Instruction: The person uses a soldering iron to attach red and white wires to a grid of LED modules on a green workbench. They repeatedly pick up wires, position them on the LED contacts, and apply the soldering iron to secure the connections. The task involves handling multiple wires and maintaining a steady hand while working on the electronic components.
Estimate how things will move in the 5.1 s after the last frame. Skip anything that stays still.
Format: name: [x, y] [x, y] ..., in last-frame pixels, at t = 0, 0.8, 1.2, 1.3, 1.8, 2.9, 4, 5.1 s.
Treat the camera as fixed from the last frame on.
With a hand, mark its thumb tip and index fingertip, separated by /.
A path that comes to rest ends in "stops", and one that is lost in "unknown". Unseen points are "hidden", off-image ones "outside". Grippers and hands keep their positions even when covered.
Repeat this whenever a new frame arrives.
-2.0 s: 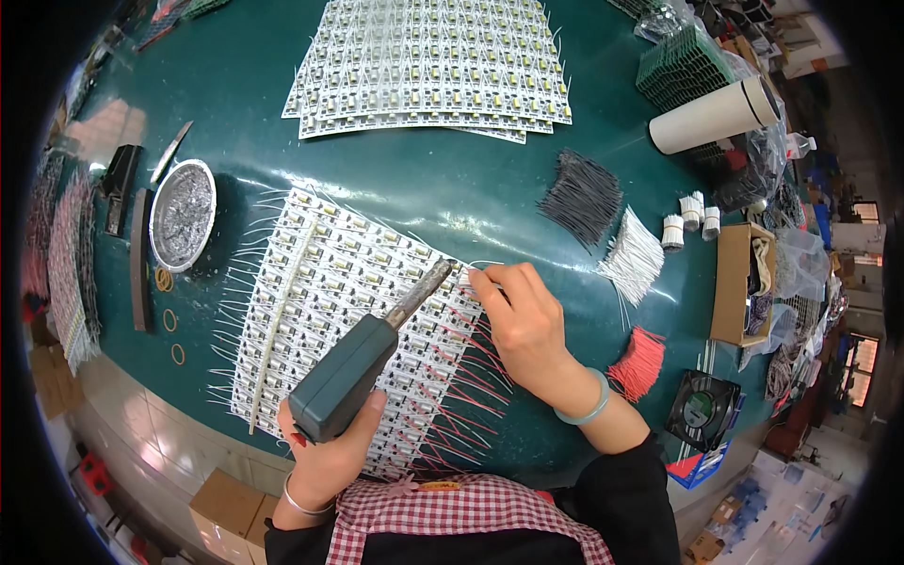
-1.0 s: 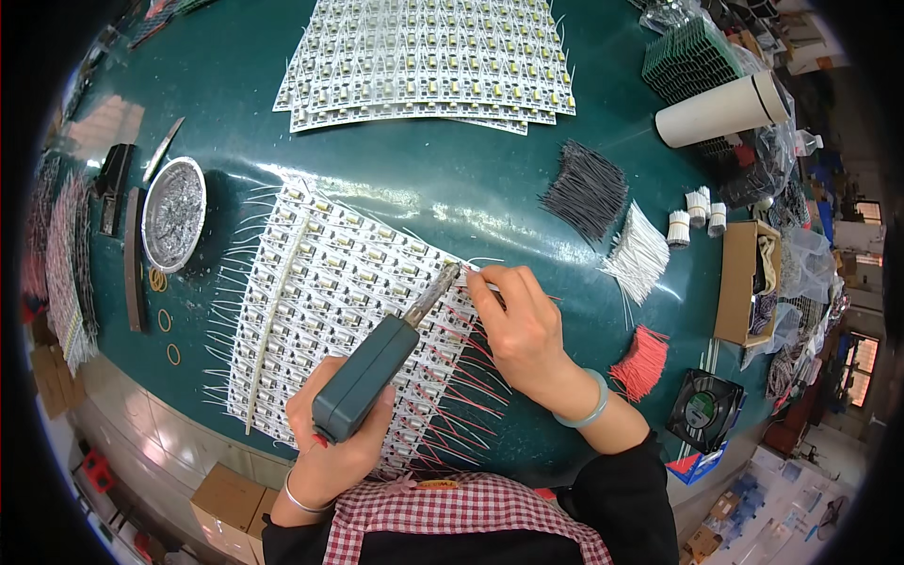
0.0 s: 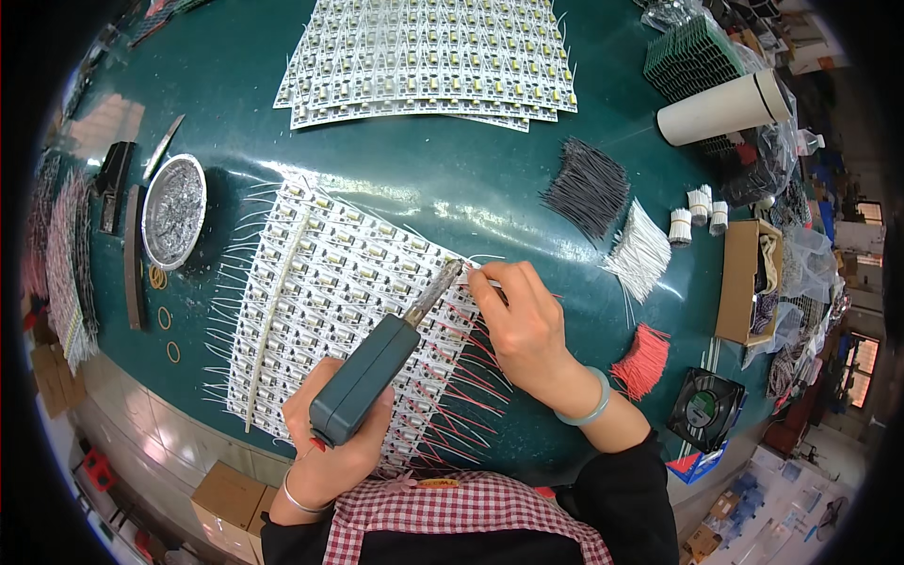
dark green soldering gun: [374, 363] [361, 380] [370, 378] [370, 378] [360, 385] [361, 397] [344, 405] [360, 411]
small bunch of white wires: [494, 287] [459, 295] [457, 295] [456, 296] [456, 296] [449, 315] [452, 319] [440, 334]
left hand: [383, 392]/[372, 382] [375, 409]/[363, 392] [377, 406]/[366, 399] [377, 406]/[365, 403] [375, 413]/[366, 400] [371, 424]/[361, 413] [362, 434]/[352, 417] [367, 435]/[356, 433]
right hand: [489, 301]/[481, 274] [483, 323]/[474, 293] [480, 320]/[472, 290] [479, 320]/[471, 290] [477, 321]/[472, 291] [472, 340]/[461, 307] [474, 344]/[467, 315] [465, 351]/[452, 328]

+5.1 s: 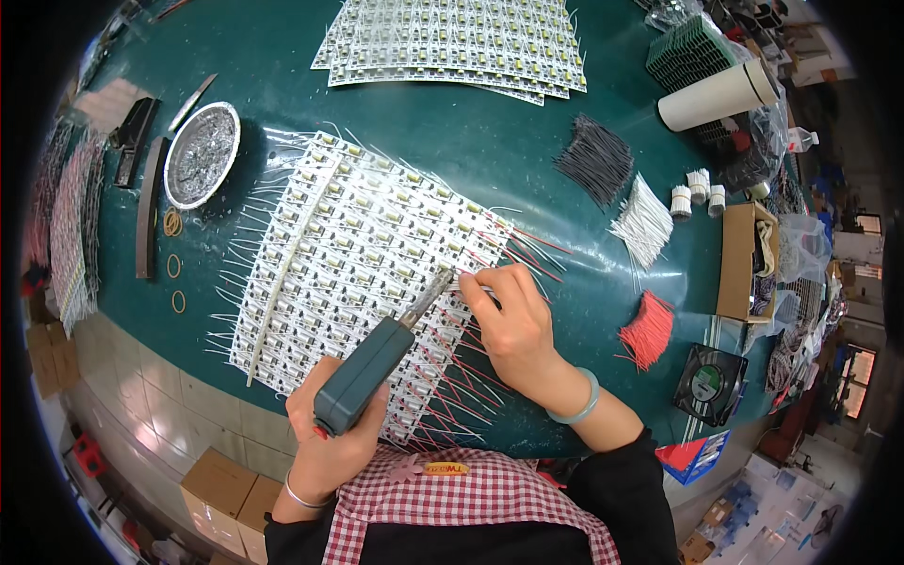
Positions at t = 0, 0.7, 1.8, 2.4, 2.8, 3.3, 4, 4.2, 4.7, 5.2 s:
dark green soldering gun: [373, 360] [355, 370] [346, 359] [351, 361] [369, 358] [377, 355] [161, 318] [192, 324] [218, 323] [211, 329]
small bunch of white wires: [458, 285] [459, 285] [474, 260] [474, 264] [459, 303] [456, 306] [491, 292] [540, 277] [629, 237] [616, 238]
left hand: [379, 386]/[368, 383] [369, 400]/[363, 381] [366, 389]/[348, 370] [371, 390]/[353, 370] [382, 387]/[371, 368] [381, 382]/[371, 376] [198, 331]/[183, 312] [234, 345]/[213, 319] [254, 351]/[236, 326] [249, 356]/[237, 334]
right hand: [481, 305]/[470, 278] [484, 308]/[474, 281] [480, 277]/[482, 264] [482, 278]/[484, 266] [481, 298]/[471, 275] [476, 301]/[469, 274] [493, 296]/[484, 274] [526, 279]/[509, 292] [625, 247]/[622, 231] [624, 251]/[624, 232]

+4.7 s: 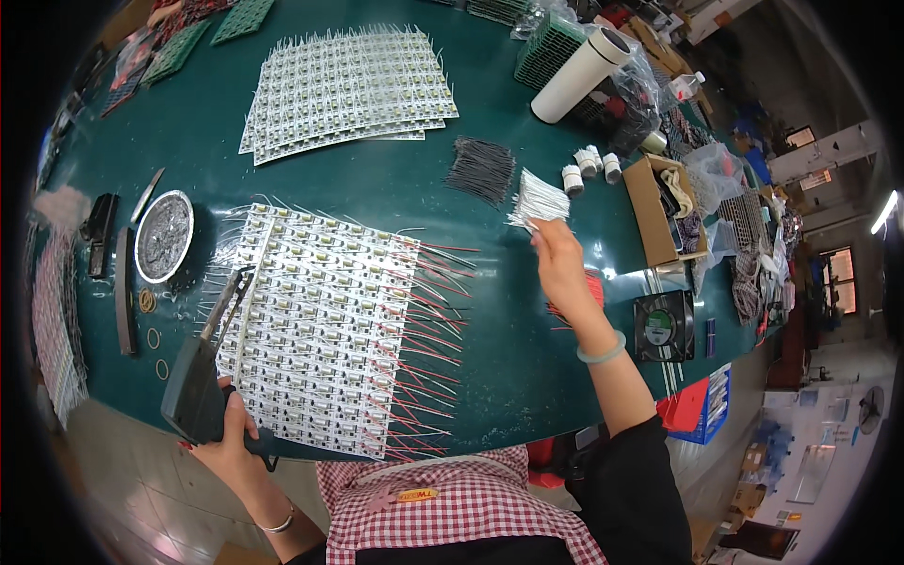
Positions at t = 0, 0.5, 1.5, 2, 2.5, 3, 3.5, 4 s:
dark green soldering gun: [198, 376] [193, 382] [220, 394] [236, 391] [245, 390] [288, 395] [321, 397] [329, 396]
small bunch of white wires: [531, 226] [520, 231] [501, 240] [513, 238] [476, 259] [388, 320] [411, 319] [409, 320]
left hand: [231, 395]/[213, 377] [228, 402]/[215, 385] [260, 419]/[232, 394] [277, 417]/[244, 387] [287, 421]/[261, 388] [319, 424]/[292, 395] [337, 417]/[324, 404] [339, 418]/[329, 414]
right hand: [531, 236]/[524, 223] [532, 240]/[525, 223] [508, 268]/[505, 262] [518, 274]/[518, 268] [496, 270]/[482, 259] [409, 326]/[390, 312] [407, 332]/[391, 311] [405, 333]/[392, 311]

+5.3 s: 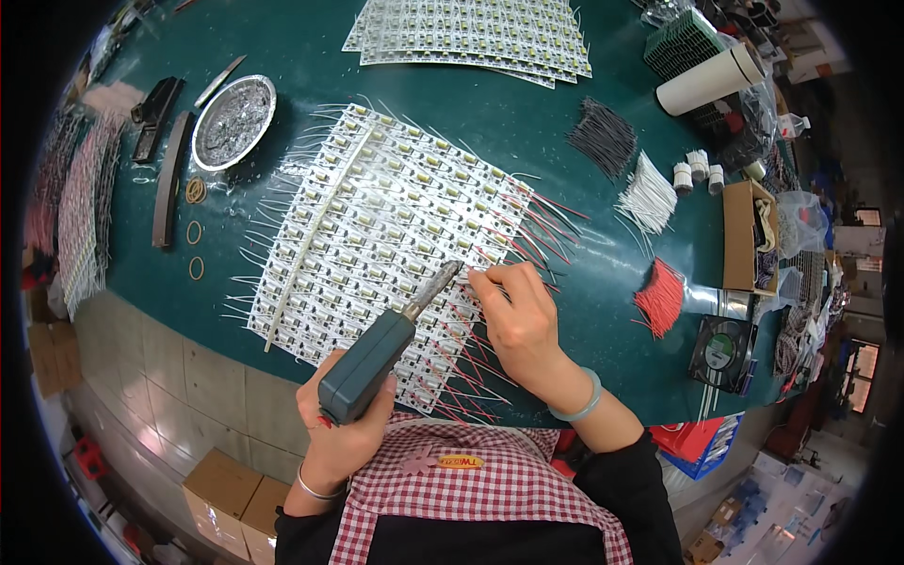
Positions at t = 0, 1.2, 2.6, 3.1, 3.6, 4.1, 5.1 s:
dark green soldering gun: [376, 352] [387, 355] [368, 373] [375, 372] [361, 376] [357, 384] [357, 389]
small bunch of white wires: [499, 290] [498, 288] [485, 302] [484, 301] [489, 303] [477, 317] [482, 319]
left hand: [389, 380]/[380, 362] [391, 377]/[381, 373] [379, 396]/[370, 381] [382, 396]/[373, 389] [377, 400]/[367, 383] [372, 408]/[361, 390] [372, 413]/[363, 401]
right hand: [488, 300]/[478, 273] [490, 299]/[479, 274] [480, 319]/[469, 293] [479, 316]/[468, 290] [477, 315]/[469, 292] [472, 333]/[460, 311] [474, 331]/[463, 309]

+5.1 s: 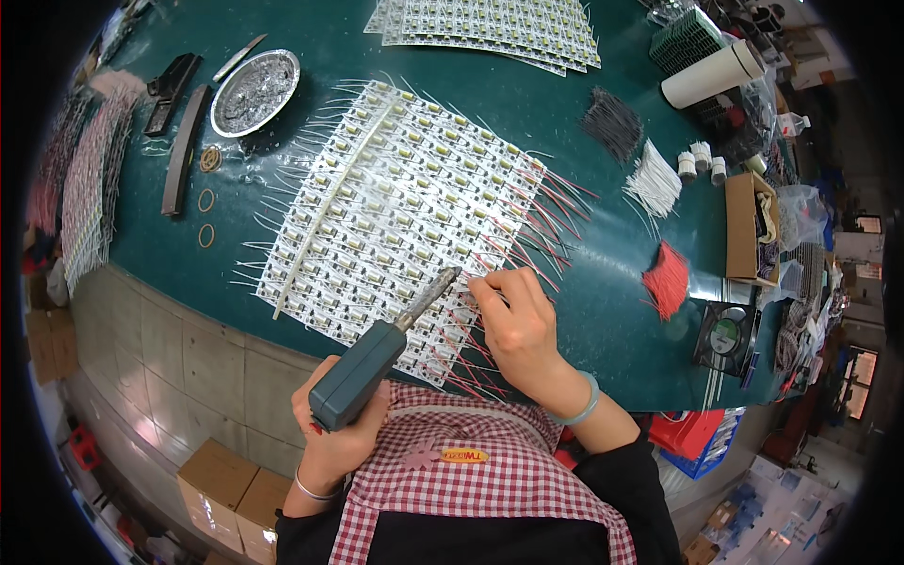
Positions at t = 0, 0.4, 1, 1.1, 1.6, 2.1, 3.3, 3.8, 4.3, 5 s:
dark green soldering gun: [367, 362] [366, 368] [365, 378] [368, 377] [361, 379] [347, 385] [362, 395] [348, 400] [351, 409] [349, 414]
small bunch of white wires: [496, 294] [496, 295] [486, 309] [486, 309] [487, 310] [469, 305] [470, 321] [473, 321] [474, 337] [473, 340]
right hand: [487, 307]/[478, 282] [485, 309]/[479, 285] [479, 322]/[466, 302] [479, 321]/[466, 302] [478, 322]/[466, 301] [476, 318]/[464, 305] [468, 337]/[461, 319] [470, 334]/[463, 318] [459, 342]/[452, 336] [461, 344]/[450, 334]

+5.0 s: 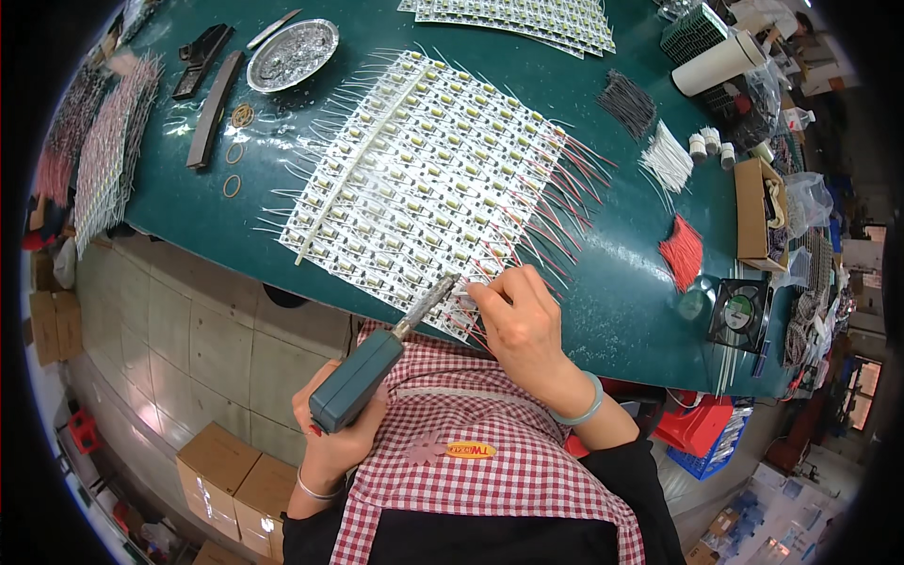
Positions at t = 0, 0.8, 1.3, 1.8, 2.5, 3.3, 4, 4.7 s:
dark green soldering gun: [366, 370] [360, 378] [366, 381] [353, 385] [346, 391] [360, 394] [339, 394] [293, 314]
small bunch of white wires: [497, 295] [495, 309] [489, 310] [488, 310] [466, 319] [469, 321] [467, 321] [641, 200]
left hand: [378, 390]/[371, 376] [372, 399]/[365, 385] [375, 400]/[367, 388] [369, 404]/[359, 391] [363, 413]/[352, 398] [367, 413]/[360, 403] [362, 418]/[350, 402] [322, 349]/[302, 314]
right hand: [485, 300]/[475, 288] [477, 313]/[468, 302] [472, 313]/[465, 301] [472, 313]/[464, 300] [468, 337]/[458, 324] [464, 332]/[457, 324] [464, 330]/[454, 324] [641, 209]/[645, 206]

